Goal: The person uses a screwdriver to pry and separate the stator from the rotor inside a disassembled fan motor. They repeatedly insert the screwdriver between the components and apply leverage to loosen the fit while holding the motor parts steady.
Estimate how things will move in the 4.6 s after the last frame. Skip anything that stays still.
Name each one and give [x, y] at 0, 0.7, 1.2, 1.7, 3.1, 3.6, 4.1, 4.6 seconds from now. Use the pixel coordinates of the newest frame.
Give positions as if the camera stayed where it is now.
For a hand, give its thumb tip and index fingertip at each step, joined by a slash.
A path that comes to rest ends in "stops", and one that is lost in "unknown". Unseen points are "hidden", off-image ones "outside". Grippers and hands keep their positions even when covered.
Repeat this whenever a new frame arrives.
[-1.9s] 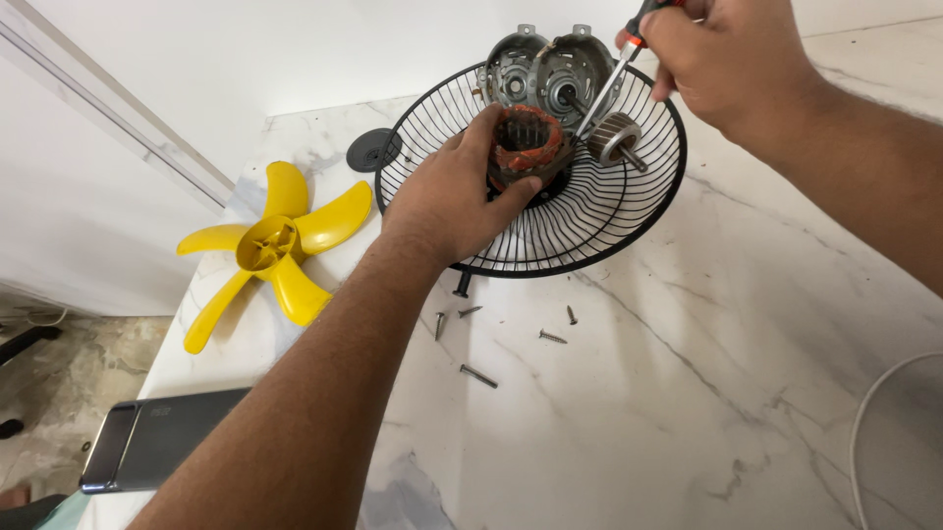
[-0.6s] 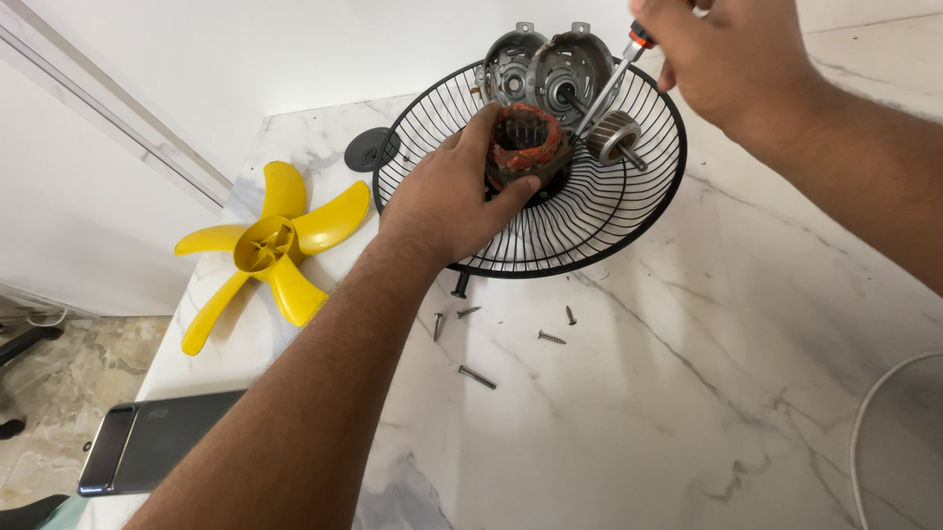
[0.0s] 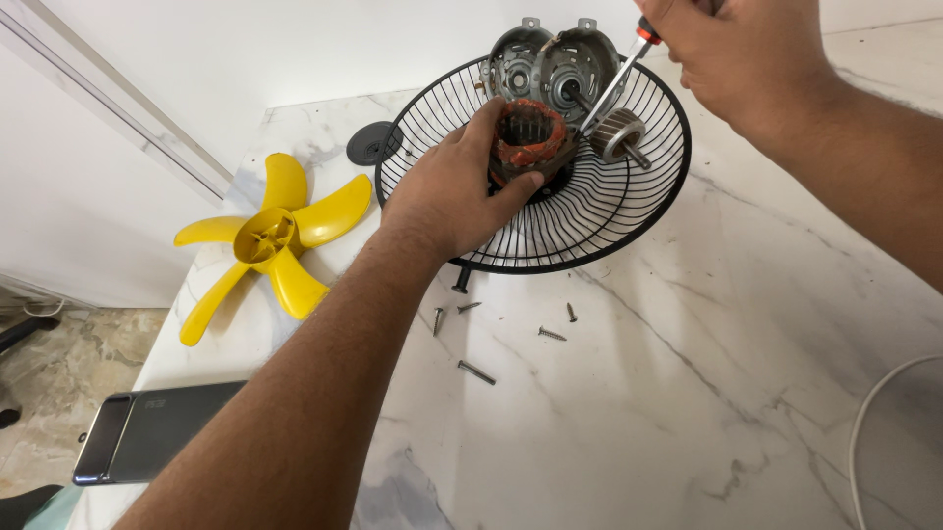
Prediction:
right hand: outside/[656, 19] outside/[646, 3] outside/[644, 9] outside/[649, 16] outside/[651, 8] outside outside/[658, 16] outside/[664, 24]

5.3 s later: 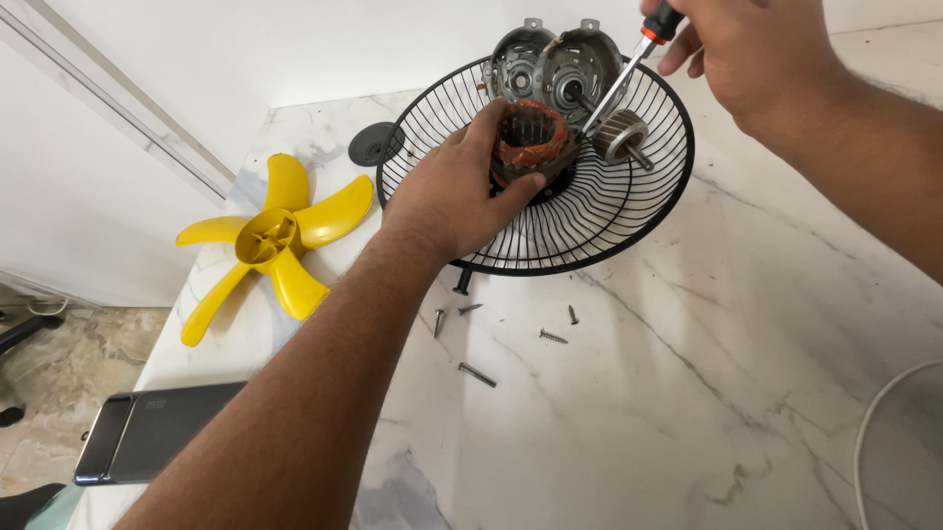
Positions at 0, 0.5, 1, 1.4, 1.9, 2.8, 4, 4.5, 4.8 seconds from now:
red and black screwdriver: [639, 52] [635, 52] [640, 47] [644, 44] [658, 38] [649, 33] [624, 66] [611, 75] [608, 75]
right hand: outside/[655, 9] outside/[668, 24] unknown

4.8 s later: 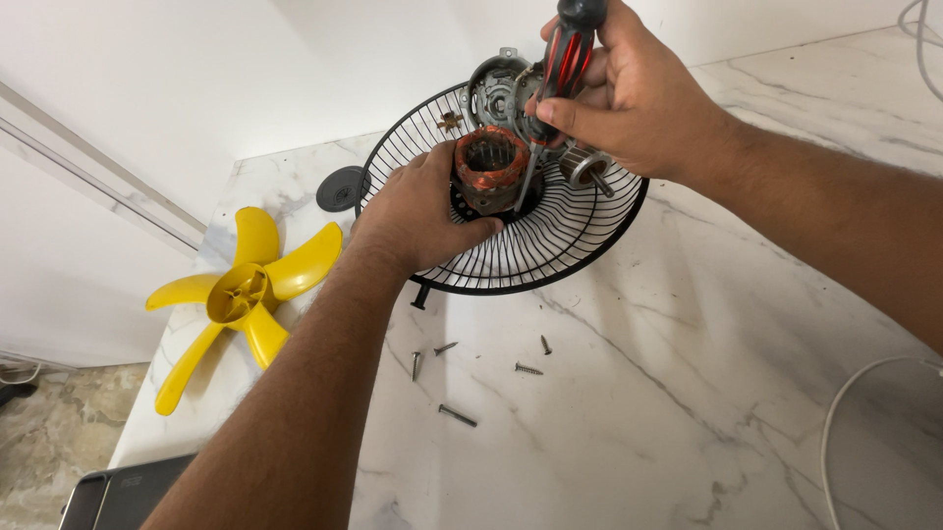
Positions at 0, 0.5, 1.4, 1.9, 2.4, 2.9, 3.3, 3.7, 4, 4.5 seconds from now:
red and black screwdriver: [551, 115] [558, 115] [550, 112] [547, 116] [547, 114] [554, 110] [549, 107] [556, 106] [575, 75] [613, 53]
left hand: [495, 232]/[460, 152] [492, 230]/[457, 149] [493, 234]/[453, 164] [494, 235]/[452, 166] [494, 233]/[454, 165] [496, 232]/[457, 162] [501, 221]/[455, 143] [496, 177]/[445, 121] [358, 82]/[374, 87] [253, 84]/[329, 81]
right hand: [544, 106]/[554, 30] [557, 114]/[546, 37] [538, 120]/[554, 56] [546, 119]/[551, 55] [545, 121]/[567, 60] [543, 112]/[567, 56] [538, 110]/[562, 46] [544, 111]/[568, 47] [602, 19]/[606, 34] outside/[622, 25]

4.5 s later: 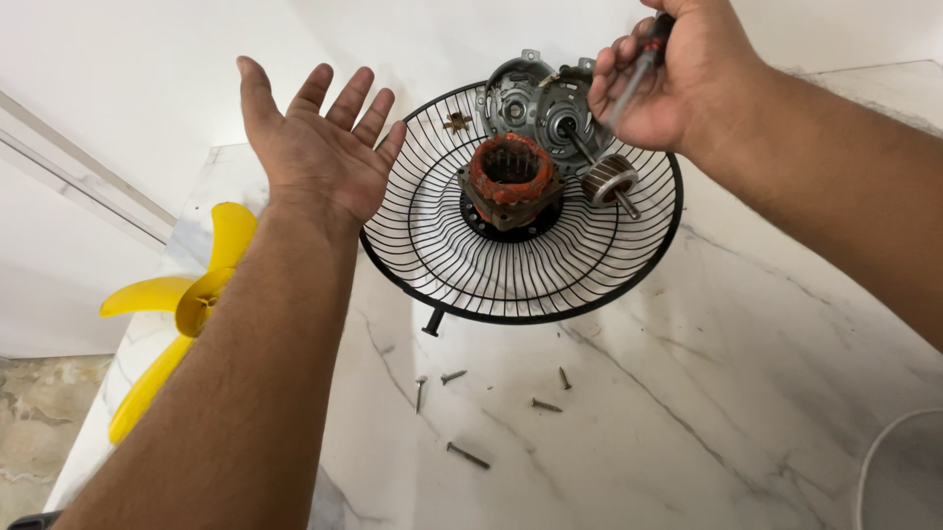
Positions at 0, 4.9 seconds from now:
left hand: [245, 71]/[329, 70] [242, 61]/[346, 51]

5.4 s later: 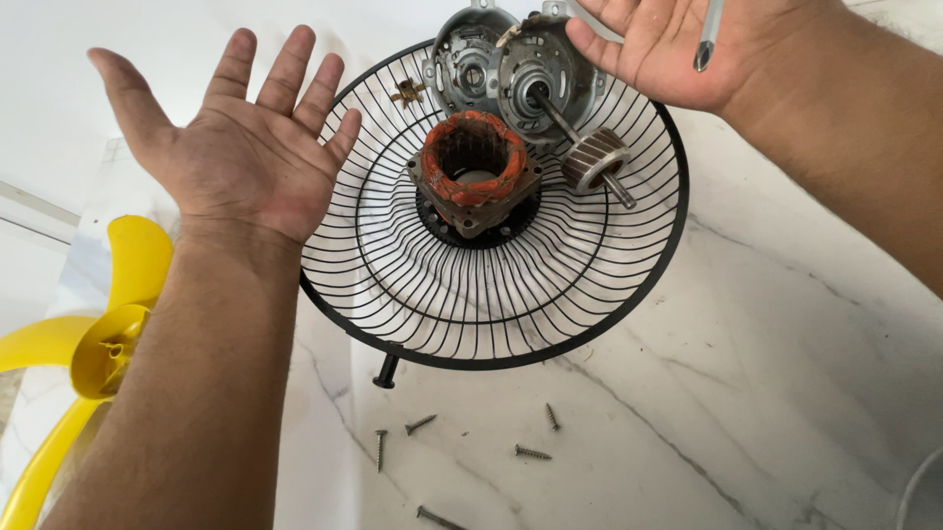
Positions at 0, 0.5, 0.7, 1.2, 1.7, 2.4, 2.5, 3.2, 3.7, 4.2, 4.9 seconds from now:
red and black screwdriver: hidden [620, 38] [626, 40] [606, 47] [585, 54] [563, 51] [558, 55] [559, 52] [561, 53] [583, 46] [597, 40]
stator with orange windings: [474, 172] [474, 172] [474, 172] [470, 165] [471, 164] [464, 147] stops
left hand: [91, 56]/[252, 31] [136, 16]/[280, 12] [357, 57]/[379, 44] [491, 207]/[457, 114] [491, 203]/[457, 115] [482, 189]/[452, 101] [478, 186]/[449, 97] [476, 180]/[440, 101] [484, 186]/[444, 116] stops

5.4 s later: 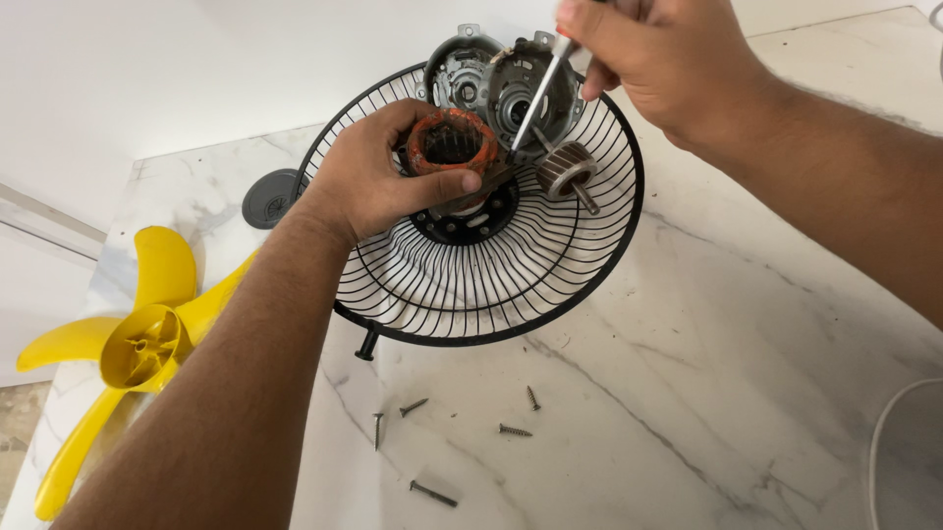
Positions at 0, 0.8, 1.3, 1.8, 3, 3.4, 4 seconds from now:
red and black screwdriver: [554, 66] [551, 80] [556, 78] [562, 77] [566, 70] [569, 65] [573, 57]

